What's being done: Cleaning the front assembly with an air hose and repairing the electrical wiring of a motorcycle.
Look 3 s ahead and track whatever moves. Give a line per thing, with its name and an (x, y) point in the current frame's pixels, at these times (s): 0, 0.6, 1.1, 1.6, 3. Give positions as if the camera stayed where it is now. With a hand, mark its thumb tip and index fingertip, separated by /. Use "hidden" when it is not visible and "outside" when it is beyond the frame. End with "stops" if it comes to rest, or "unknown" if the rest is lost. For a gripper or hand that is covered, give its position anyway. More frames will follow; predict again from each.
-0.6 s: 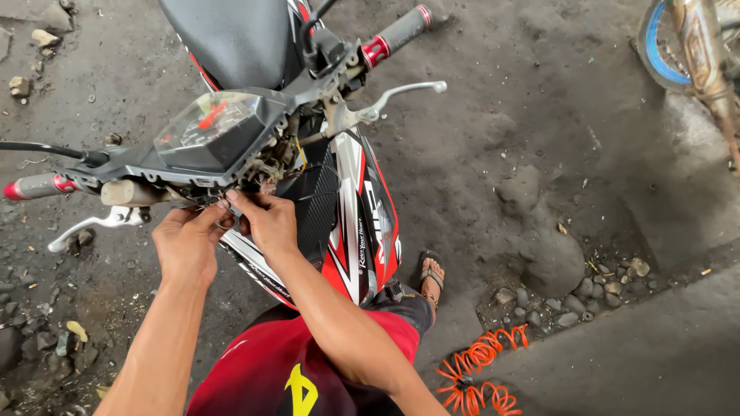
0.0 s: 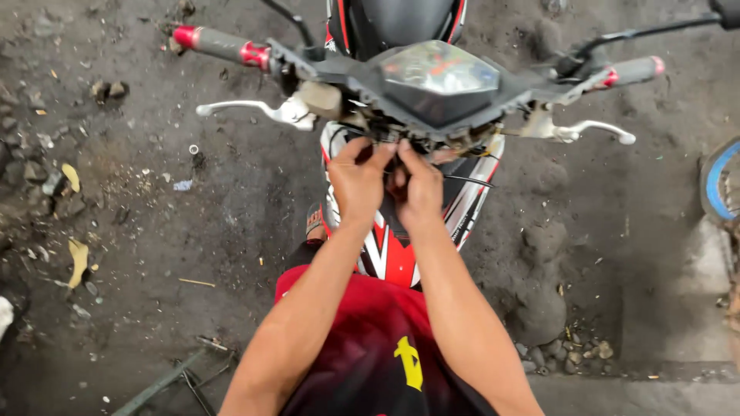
left hand: (392, 147)/(381, 142) (382, 140)/(379, 139) (383, 137)/(383, 135) (384, 140)/(380, 137) (375, 143)/(375, 151)

